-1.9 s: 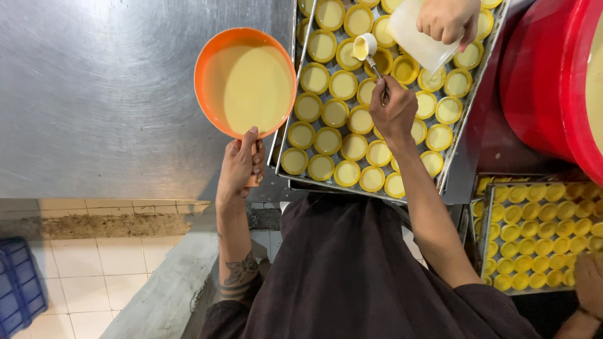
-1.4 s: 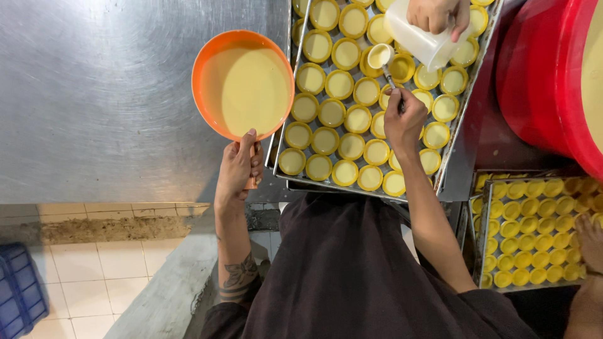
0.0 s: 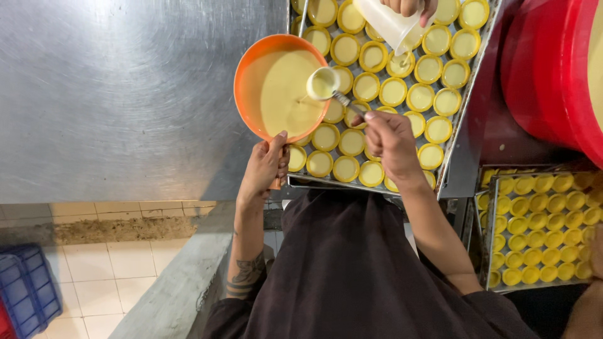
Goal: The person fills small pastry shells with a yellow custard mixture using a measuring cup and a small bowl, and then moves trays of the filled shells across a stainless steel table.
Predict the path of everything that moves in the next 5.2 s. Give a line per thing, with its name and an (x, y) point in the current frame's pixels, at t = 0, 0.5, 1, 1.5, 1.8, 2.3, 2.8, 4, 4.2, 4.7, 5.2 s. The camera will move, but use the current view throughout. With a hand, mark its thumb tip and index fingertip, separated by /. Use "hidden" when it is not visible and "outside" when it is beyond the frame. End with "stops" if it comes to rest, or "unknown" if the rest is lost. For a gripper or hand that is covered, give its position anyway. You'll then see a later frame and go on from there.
orange plastic bowl with handle: (283, 89) (272, 89) (274, 90) (284, 90) (292, 90) (279, 91) (268, 91) (324, 98) (330, 100) (289, 94) (197, 118)
small white measuring cup with metal handle: (323, 85) (380, 58) (380, 53) (327, 78) (320, 89) (385, 50) (387, 52) (365, 118) (375, 123) (322, 115) (209, 136)
left hand: (285, 132)/(286, 155) (278, 132)/(280, 153) (279, 133)/(281, 154) (286, 134)/(286, 156) (293, 134)/(293, 154) (282, 134)/(282, 153) (273, 135)/(276, 156) (324, 142)/(319, 163) (329, 143)/(323, 165) (290, 142)/(290, 162) (209, 158)/(219, 172)
right hand: (367, 113)/(363, 138) (395, 94)/(385, 95) (391, 93)/(393, 84) (354, 125)/(348, 118) (352, 124)/(340, 134) (402, 88)/(390, 92) (402, 89)/(394, 90) (384, 161)/(382, 149) (392, 166)/(390, 156) (354, 156)/(346, 150) (245, 171)/(243, 158)

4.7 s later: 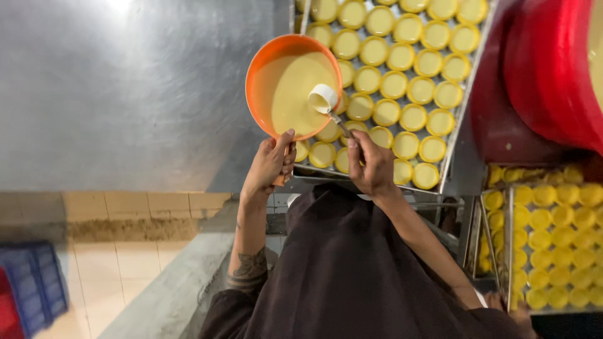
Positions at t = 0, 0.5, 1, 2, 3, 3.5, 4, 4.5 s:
orange plastic bowl with handle: (294, 88) (208, 113) (198, 130) (201, 135) stops
small white measuring cup with metal handle: (323, 99) (219, 122) (214, 135) (214, 156) stops
left hand: (293, 129)/(293, 149) (217, 148)/(226, 162) (206, 155)/(216, 167) (150, 180)/(144, 185) (381, 229)/(403, 228) (389, 298)/(412, 284) (323, 192)/(319, 167) (179, 181)/(170, 194)
right hand: (355, 141)/(347, 136) (250, 158)/(249, 146) (242, 159)/(240, 151) (238, 175)/(235, 147) (369, 264)/(396, 224) (431, 321)/(416, 272) (418, 268)/(415, 260) (236, 194)/(235, 169)

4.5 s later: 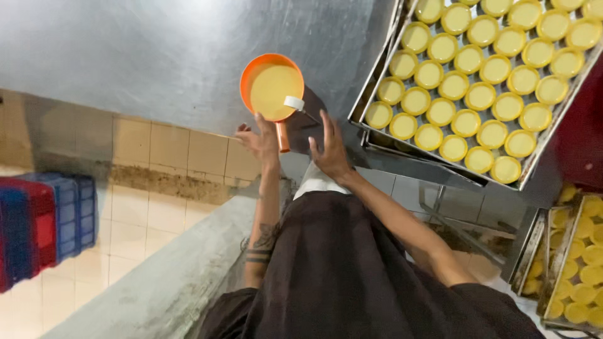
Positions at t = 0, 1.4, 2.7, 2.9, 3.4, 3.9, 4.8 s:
orange plastic bowl with handle: (272, 88) (276, 106) outside (592, 159) (577, 156) (580, 157) (578, 150)
small white measuring cup with metal handle: (294, 104) (330, 113) outside outside outside outside outside
left hand: (261, 114)/(246, 127) (292, 127)/(295, 158) outside/(590, 210) outside/(577, 201) (591, 176)/(562, 196) (591, 175)/(563, 196) (578, 165)/(553, 187)
right hand: (313, 138)/(321, 111) (352, 155)/(353, 145) outside outside outside/(599, 206) (598, 212)/(590, 205) (574, 198)/(571, 196)

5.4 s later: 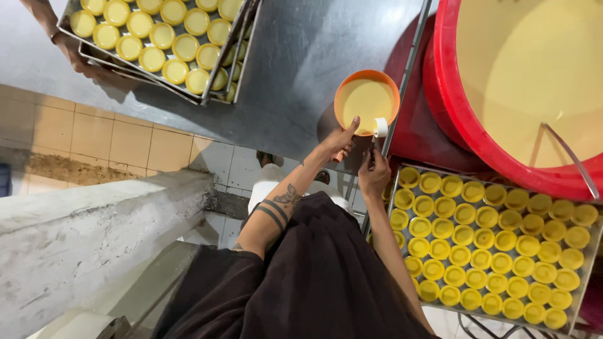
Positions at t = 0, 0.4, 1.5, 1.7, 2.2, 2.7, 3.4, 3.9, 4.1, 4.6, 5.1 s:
small white measuring cup with metal handle: (381, 128) (382, 113) (373, 99) (370, 101) (362, 75) outside outside outside outside outside outside
left hand: (359, 114)/(354, 139) (358, 110)/(355, 135) (287, 136)/(296, 154) (262, 142)/(272, 157) (212, 170)/(221, 175) (166, 153)/(172, 164) (158, 145)/(154, 143) (154, 142)/(153, 144) (153, 140)/(155, 143) (151, 142)/(153, 142) (144, 138)/(149, 138)
right hand: (370, 152)/(372, 149) (388, 146)/(381, 142) (384, 128)/(383, 128) (386, 124)/(380, 126) (381, 102)/(373, 109) outside outside outside outside outside outside

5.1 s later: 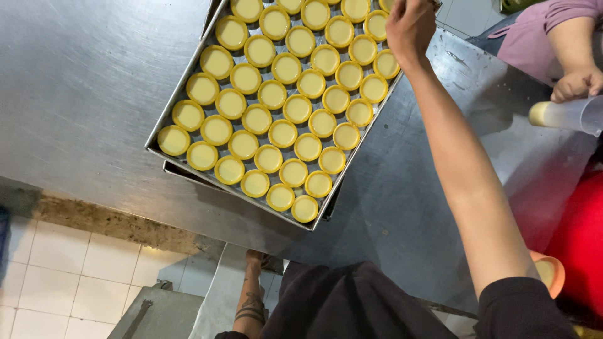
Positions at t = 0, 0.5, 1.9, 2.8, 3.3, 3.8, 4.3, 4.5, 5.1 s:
small white measuring cup with metal handle: (446, 76) (472, 110) (567, 331) (581, 329) (552, 317) (553, 327) stops
left hand: (260, 244)/(264, 244) (275, 244)/(271, 246) (326, 289)/(321, 289) (324, 277)/(320, 277) (326, 266)/(322, 269) (399, 322)/(381, 321) outside outside (543, 326)/(529, 306)
right hand: outside/(401, 8) (467, 147)/(455, 145) (521, 325)/(516, 317) (532, 336)/(529, 330) (511, 318)/(514, 316) outside outside outside outside

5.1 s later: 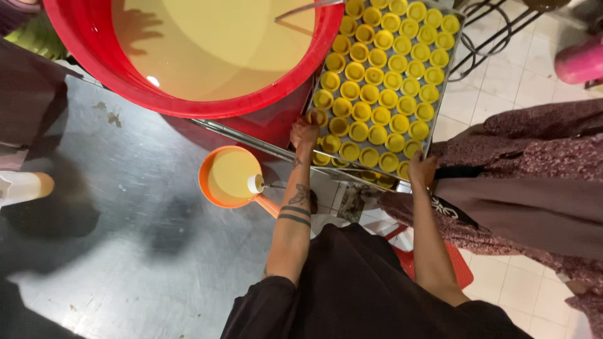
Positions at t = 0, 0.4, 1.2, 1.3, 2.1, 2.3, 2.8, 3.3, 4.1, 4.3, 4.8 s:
metal tray of empty pastry shells: (384, 83) (389, 84) (407, 151) (400, 184) (220, 253) (180, 279) (153, 310) (144, 286) (150, 299) (140, 293) (140, 293)
left hand: (315, 117)/(303, 121) (321, 105)/(307, 125) (318, 173)/(298, 182) (301, 209)/(283, 214) outside outside outside outside outside outside/(188, 338) outside/(271, 305)
right hand: (419, 151)/(429, 156) (434, 146)/(428, 160) (455, 222)/(449, 228) (455, 248)/(449, 248) (359, 269)/(367, 285) (319, 272)/(324, 277) (264, 269)/(275, 271) (236, 241)/(251, 241) (226, 269)/(226, 255) (226, 315)/(220, 300) (272, 321)/(264, 306)

